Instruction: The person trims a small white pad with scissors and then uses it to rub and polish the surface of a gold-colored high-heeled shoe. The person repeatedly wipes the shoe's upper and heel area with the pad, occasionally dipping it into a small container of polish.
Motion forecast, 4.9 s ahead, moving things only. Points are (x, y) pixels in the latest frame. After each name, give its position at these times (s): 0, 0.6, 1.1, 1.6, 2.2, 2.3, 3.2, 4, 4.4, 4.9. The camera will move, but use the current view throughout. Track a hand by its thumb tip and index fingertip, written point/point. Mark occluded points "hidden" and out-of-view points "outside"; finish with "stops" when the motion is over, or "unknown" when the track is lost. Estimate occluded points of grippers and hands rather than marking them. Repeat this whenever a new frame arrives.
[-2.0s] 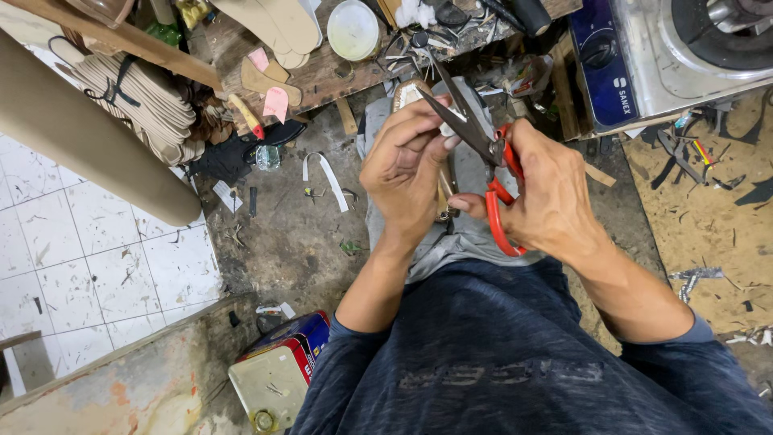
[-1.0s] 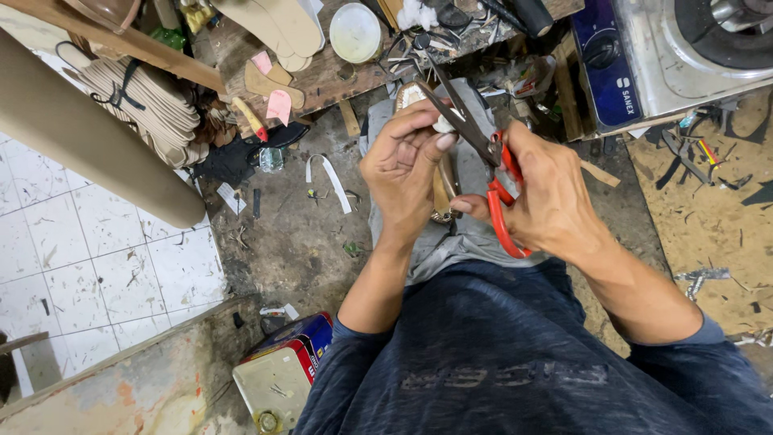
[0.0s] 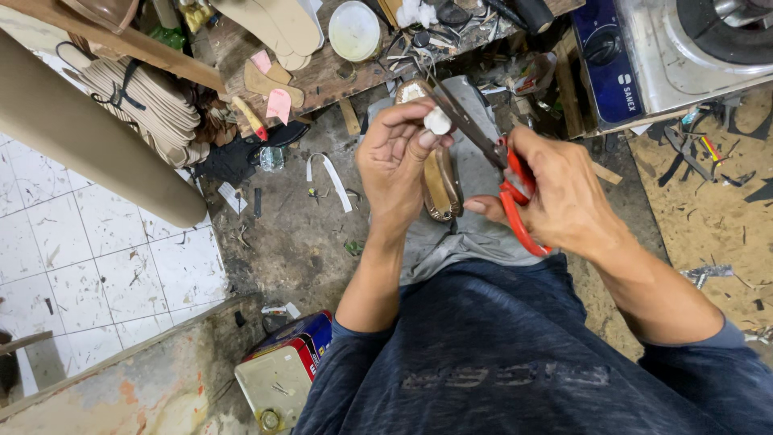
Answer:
red-handled scissors: (501, 155) (501, 153) (503, 155) (504, 160) (655, 58) (659, 54) (666, 40) stops
small white pad: (437, 121) (445, 126) (442, 129) (442, 133) (451, 125) (454, 124) (487, 132) (484, 90) (492, 94) (400, 44)
gold-colored shoe: (435, 162) (435, 162) (435, 162) (435, 162) (435, 162) (435, 162) (435, 162) (435, 162) (436, 137) (370, 161)
left hand: (431, 133)/(426, 114) (433, 131)/(442, 117) (421, 131)/(441, 115) (422, 130)/(442, 118) (444, 137)/(446, 103) (444, 136)/(449, 103) (477, 140)/(469, 124) (382, 184)/(391, 144) (425, 169)/(430, 141) (378, 186)/(393, 149)
right hand: (468, 212)/(518, 170) (465, 210)/(523, 161) (471, 213)/(520, 163) (475, 213)/(529, 171) (645, 84)/(669, 75) (651, 82)/(678, 70) (499, 157)/(509, 117) (486, 95)/(487, 79) (502, 100)/(494, 86) (410, 53)/(408, 28)

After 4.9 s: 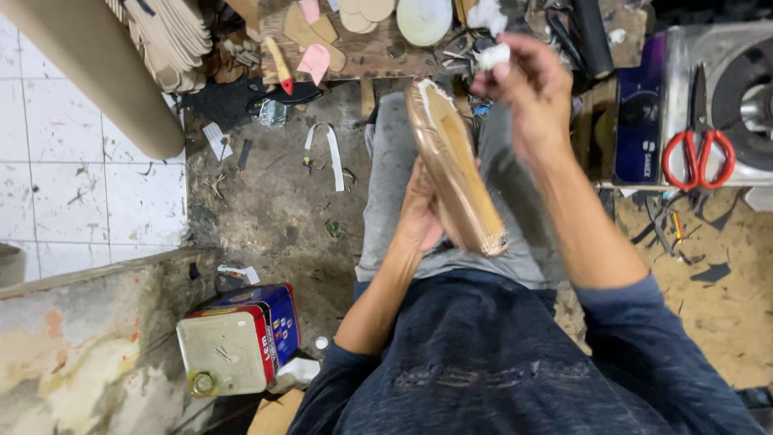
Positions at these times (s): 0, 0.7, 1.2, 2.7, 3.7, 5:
small white pad: (493, 57) (429, 7) hidden (496, 167) (616, 112) outside
gold-colored shoe: (455, 167) (323, 147) (312, 133) (488, 206) (484, 198) (273, 136)
left hand: (424, 184)/(443, 152) (318, 180)/(339, 147) (320, 178)/(346, 120) (439, 176)/(456, 100) (420, 174)/(454, 87) (317, 182)/(280, 152)
right hand: (500, 69)/(504, 44) (430, 17)/(429, 2) outside (517, 189)/(529, 168) (633, 145)/(634, 105) (432, 5)/outside

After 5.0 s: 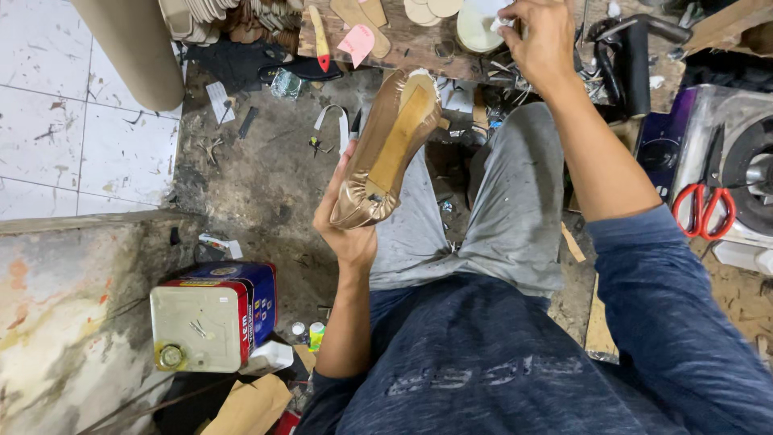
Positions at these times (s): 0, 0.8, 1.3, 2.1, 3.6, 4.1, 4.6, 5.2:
small white pad: (502, 23) (518, 146) (586, 179) (596, 243) (603, 245) (599, 233) (601, 229) (598, 236)
gold-colored shoe: (389, 147) (469, 131) (541, 155) (558, 175) (538, 201) (538, 213) (543, 221) (542, 233)
left hand: (376, 188)/(344, 151) (453, 173)/(444, 142) (515, 200)/(517, 169) (528, 204)/(536, 168) (527, 229)/(532, 166) (541, 248)/(527, 193) (537, 243)/(527, 199) (518, 241)/(518, 199)
right hand: (503, 33)/(505, 18) (526, 157)/(546, 127) (586, 190)/(615, 166) (600, 253)/(628, 237) (619, 250)/(626, 243) (607, 238)/(622, 234) (615, 233)/(628, 226) (611, 241)/(622, 234)

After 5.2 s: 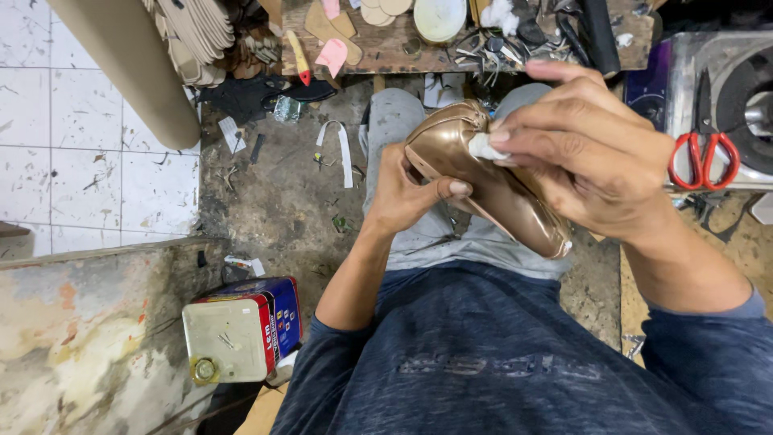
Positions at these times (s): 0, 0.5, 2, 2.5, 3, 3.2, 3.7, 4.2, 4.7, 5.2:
small white pad: (488, 146) (490, 121) (452, 2) (452, 5) (399, 49) (410, 51) (420, 107) (429, 131) (430, 155) (473, 108)
gold-colored shoe: (486, 179) (460, 167) (376, 157) (372, 158) (395, 144) (408, 151) (417, 148) (414, 140) (412, 125) (422, 110)
left hand: (462, 189)/(460, 151) (407, 135)/(442, 106) (329, 140)/(379, 123) (325, 138)/(368, 115) (358, 125)/(355, 87) (373, 133)/(364, 89) (381, 134)/(369, 88) (377, 128)/(362, 81) (374, 108)/(357, 66) (377, 95)/(412, 69)
right hand: (506, 151)/(502, 137) (498, 133)/(514, 112) (454, 9)/outside (454, 14)/(452, 1) (413, 57)/(416, 34) (414, 60)/(417, 36) (429, 118)/(430, 97) (431, 148)/(432, 129) (437, 163)/(436, 145) (480, 118)/(483, 84)

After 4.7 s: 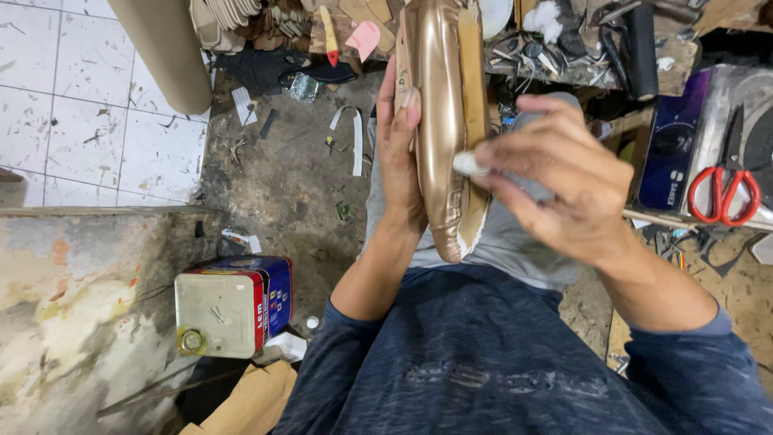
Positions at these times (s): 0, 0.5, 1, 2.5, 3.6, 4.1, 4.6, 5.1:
small white pad: (470, 163) (518, 120) (507, 120) (488, 142) hidden (641, 3) (496, 4) (495, 10)
gold-colored shoe: (447, 127) (458, 113) (473, 111) (472, 109) (515, 110) (499, 135) (413, 127) (384, 127)
left hand: (413, 105)/(398, 58) (415, 91)/(453, 69) (442, 113)/(439, 63) (445, 105)/(442, 62) (446, 110)/(495, 52) (498, 207)/(435, 102) (443, 177)/(370, 105) (417, 167)/(346, 122)
right hand: (475, 172)/(479, 154) (524, 131)/(533, 97) (514, 133)/(527, 111) (498, 161)/(506, 144) (731, 30)/(711, 10) (658, 23)/(624, 7) (494, 7)/outside (496, 20)/(497, 4)

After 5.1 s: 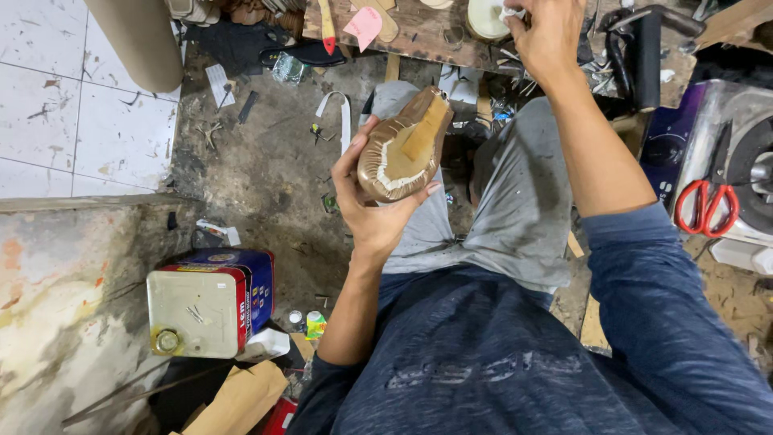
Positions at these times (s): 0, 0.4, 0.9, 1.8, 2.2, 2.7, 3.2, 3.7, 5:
small white pad: (511, 13) (519, 6) (531, 150) (578, 201) (574, 228) (581, 212) (573, 203) (569, 201) (590, 175)
gold-colored shoe: (405, 145) (423, 137) (505, 131) (542, 165) (541, 169) (546, 174) (541, 180) (543, 184) (537, 190)
left hand: (436, 187)/(365, 139) (457, 180)/(387, 130) (525, 179)/(486, 138) (552, 208)/(533, 160) (556, 214)/(534, 159) (561, 225)/(536, 154) (555, 231)/(529, 142) (557, 237)/(530, 140) (538, 240)/(512, 130)
right hand: (511, 25)/(514, 8) (515, 8)/outside (530, 158)/(554, 131) (582, 214)/(602, 188) (584, 230)/(591, 211) (590, 218)/(598, 202) (573, 212)/(591, 201) (589, 203)/(585, 203) (615, 171)/(627, 162)

